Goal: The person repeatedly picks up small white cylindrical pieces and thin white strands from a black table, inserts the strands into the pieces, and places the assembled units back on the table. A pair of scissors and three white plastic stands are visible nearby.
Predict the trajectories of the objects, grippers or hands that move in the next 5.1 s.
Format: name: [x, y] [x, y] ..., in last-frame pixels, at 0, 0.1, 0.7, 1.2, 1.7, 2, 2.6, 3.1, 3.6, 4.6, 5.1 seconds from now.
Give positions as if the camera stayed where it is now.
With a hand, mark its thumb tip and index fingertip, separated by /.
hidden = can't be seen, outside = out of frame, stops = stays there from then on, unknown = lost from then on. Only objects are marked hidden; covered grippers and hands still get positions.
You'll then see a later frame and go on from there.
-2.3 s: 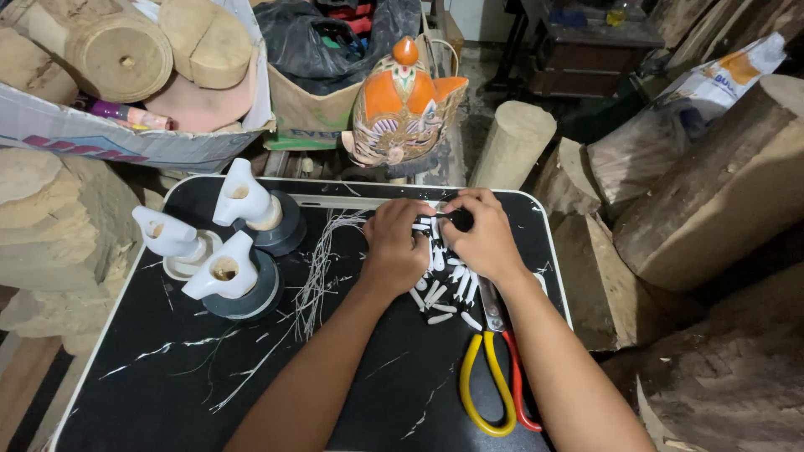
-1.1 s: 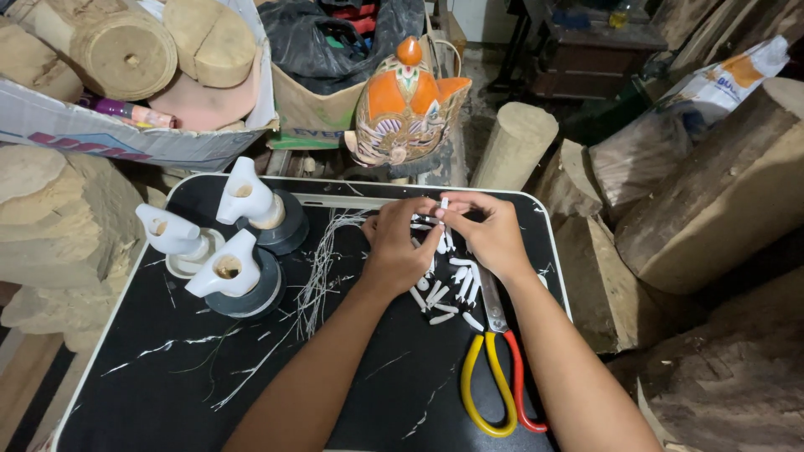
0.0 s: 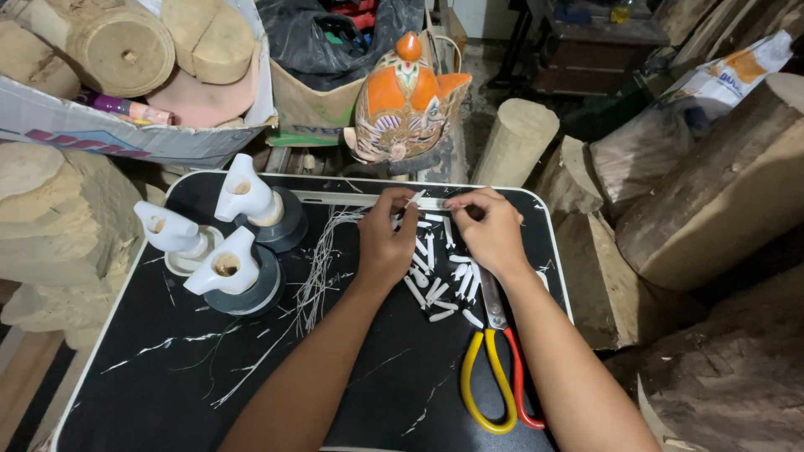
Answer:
small white cylindrical piece: [415, 198] [415, 198] [415, 198] [412, 199] [416, 201] [418, 208] [421, 211] stops
small white cylindrical piece: [430, 251] [430, 251] [430, 251] [429, 252] [447, 192] [441, 192] [438, 204] [443, 207] [444, 209] [444, 217] [448, 220]
left hand: [411, 205]/[414, 195] [410, 205]/[413, 195] [409, 206]/[415, 194] [408, 206]/[415, 195] [414, 204]/[419, 189] [418, 212]/[425, 201] [426, 213]/[433, 198] [430, 214]/[437, 197] [431, 215]/[439, 201] [420, 220]/[428, 208] [400, 237]/[407, 198]
right hand: [455, 208]/[448, 204] [448, 217]/[446, 208] [437, 245]/[429, 230] [439, 252]/[434, 240] [453, 207]/[452, 196] [454, 207]/[442, 191] [461, 210]/[442, 202] [465, 211]/[448, 203] [465, 211]/[449, 206] [436, 223]/[436, 212] [436, 223]/[436, 219]

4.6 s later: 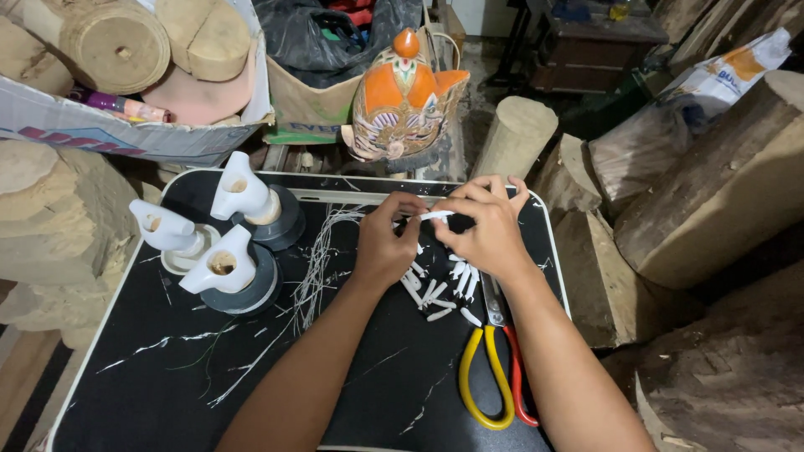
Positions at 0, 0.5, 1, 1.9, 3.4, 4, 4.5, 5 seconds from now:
small white cylindrical piece: [426, 216] [420, 214] [420, 214] [417, 196] [439, 202] [429, 202] [442, 208] [445, 204]
left hand: [418, 219]/[426, 206] [398, 236]/[405, 196] [405, 229]/[422, 202] [401, 207]/[406, 197] [428, 219]/[428, 208] [422, 217]/[422, 207] [431, 219]/[433, 212] [427, 221]/[433, 205]
right hand: [434, 221]/[434, 210] [434, 221]/[434, 217] [433, 222]/[433, 215] [437, 213]/[435, 203] [435, 205]/[434, 198] [499, 195]/[484, 191] [458, 216]/[450, 199] [443, 211]/[441, 199]

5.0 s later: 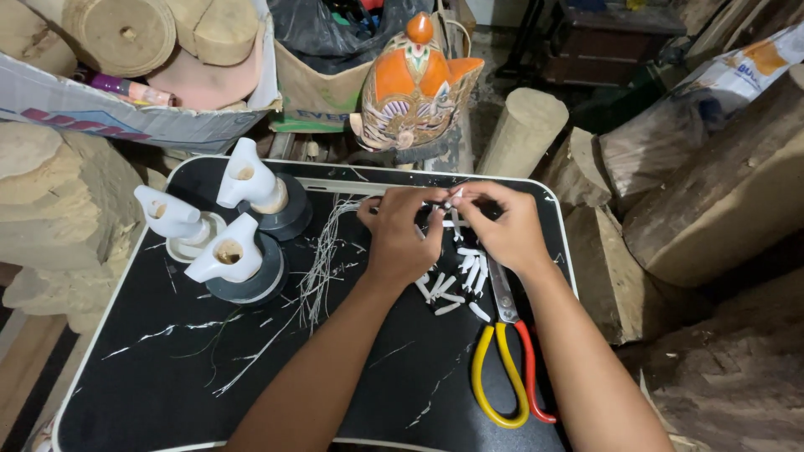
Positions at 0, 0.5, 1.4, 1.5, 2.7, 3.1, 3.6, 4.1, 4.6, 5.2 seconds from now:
small white cylindrical piece: [456, 196] [462, 188] [472, 182] [471, 183] [466, 184] [466, 184] [460, 187] [455, 191] [450, 197] [446, 195]
thin white strand: hidden hidden hidden hidden [254, 361] [256, 361] [266, 351] [437, 197] stops
left hand: [436, 213]/[443, 196] [363, 184]/[372, 203] [446, 250]/[450, 251] [445, 252]/[448, 252] [229, 337]/[217, 320] [226, 329]/[230, 339] [264, 362]/[252, 367] [443, 206]/[432, 201] [433, 201]/[431, 194] [440, 203]/[437, 194]
right hand: [454, 203]/[452, 190] [459, 196]/[457, 185] [470, 191]/[464, 178] [470, 191]/[464, 178] [465, 190]/[460, 184] [467, 192]/[460, 184] [459, 195]/[457, 189] [454, 204]/[452, 189] [445, 211]/[444, 196] [443, 206]/[441, 190]

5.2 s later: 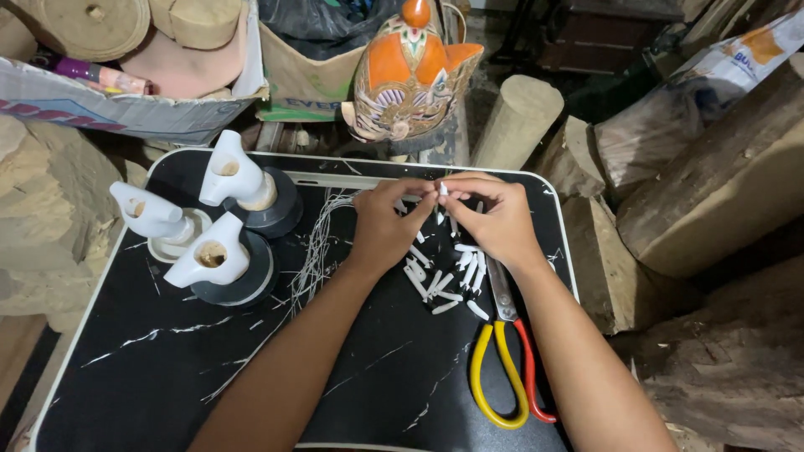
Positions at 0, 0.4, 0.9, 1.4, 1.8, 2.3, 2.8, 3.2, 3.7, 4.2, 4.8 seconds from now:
small white cylindrical piece: [443, 190] [444, 187] [434, 189] [407, 177] [401, 189] [419, 181] [426, 186] [418, 188] [406, 193] [411, 194] [412, 199]
left hand: [437, 197]/[434, 188] [441, 206]/[433, 185] [437, 197]/[434, 187] [421, 187]/[425, 177] [424, 194]/[433, 187] [417, 190]/[432, 164] [419, 196]/[439, 177] [413, 194]/[431, 186] [428, 192]/[426, 192] [439, 199]/[433, 189] [434, 198]/[434, 196]
right hand: [441, 201]/[438, 184] [445, 197]/[440, 181] [447, 191]/[437, 179] [450, 187]/[459, 166] [456, 183]/[459, 170] [447, 194]/[446, 184] [444, 193]/[444, 189] [442, 195]/[443, 193] [437, 201]/[441, 201] [442, 198]/[441, 194] [452, 187]/[448, 181]

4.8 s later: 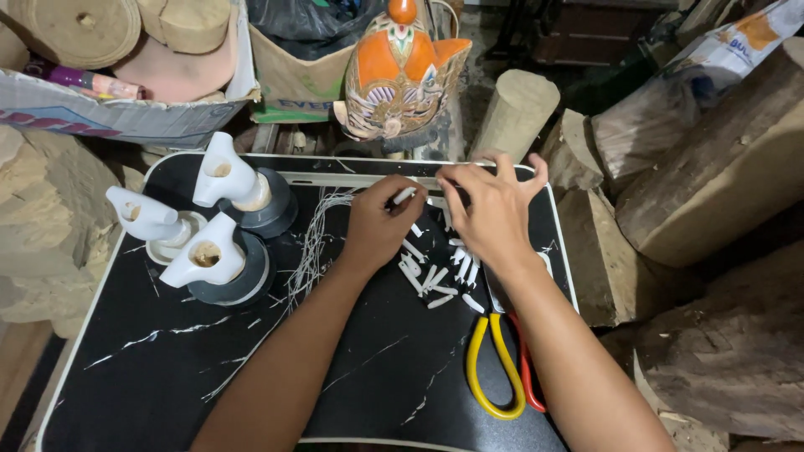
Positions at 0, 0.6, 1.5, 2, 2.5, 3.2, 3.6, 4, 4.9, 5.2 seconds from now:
small white cylindrical piece: [404, 195] [410, 198] [394, 191] [392, 191] [382, 190] [383, 187] [384, 187] [390, 190] [395, 196] [395, 195]
left hand: [427, 193]/[427, 191] [432, 196]/[432, 191] [422, 189]/[424, 182] [414, 180]/[419, 175] [409, 179]/[411, 172] [412, 184]/[413, 179] [417, 187]/[417, 181] [419, 191]/[422, 182] stops
right hand: [443, 181]/[440, 175] [436, 187]/[435, 176] [425, 205]/[427, 181] [437, 191]/[431, 185] [446, 185]/[445, 182] [453, 179]/[454, 179] [446, 191]/[446, 165] [434, 191]/[431, 189] [439, 190]/[435, 187] [440, 188]/[438, 187]

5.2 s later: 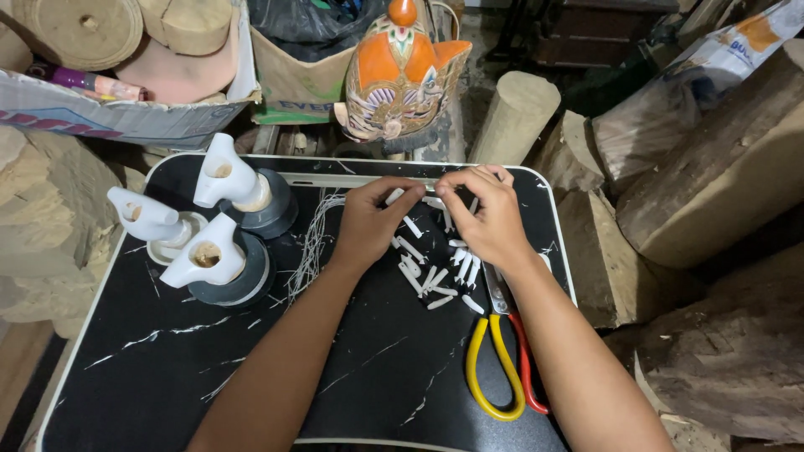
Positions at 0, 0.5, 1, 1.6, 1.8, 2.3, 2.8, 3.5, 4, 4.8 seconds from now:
small white cylindrical piece: [394, 196] [391, 188] [412, 178] [418, 182] [419, 183] [421, 187] [425, 189] [428, 190] [430, 189] [397, 195]
left hand: [420, 190]/[424, 181] [423, 194]/[416, 183] [404, 188]/[423, 167] [410, 189]/[429, 170] [413, 190]/[433, 171] [418, 193]/[434, 176] [418, 196]/[435, 178] [423, 199]/[438, 177] [422, 192]/[431, 177] [420, 189]/[419, 182]
right hand: [440, 189]/[438, 188] [431, 192]/[432, 191] [438, 191]/[439, 189] [434, 191]/[435, 189] [435, 192]/[436, 189] [435, 192]/[437, 190] [435, 193]/[436, 189] [434, 195]/[439, 182] [431, 197]/[435, 187] [441, 190]/[441, 172]

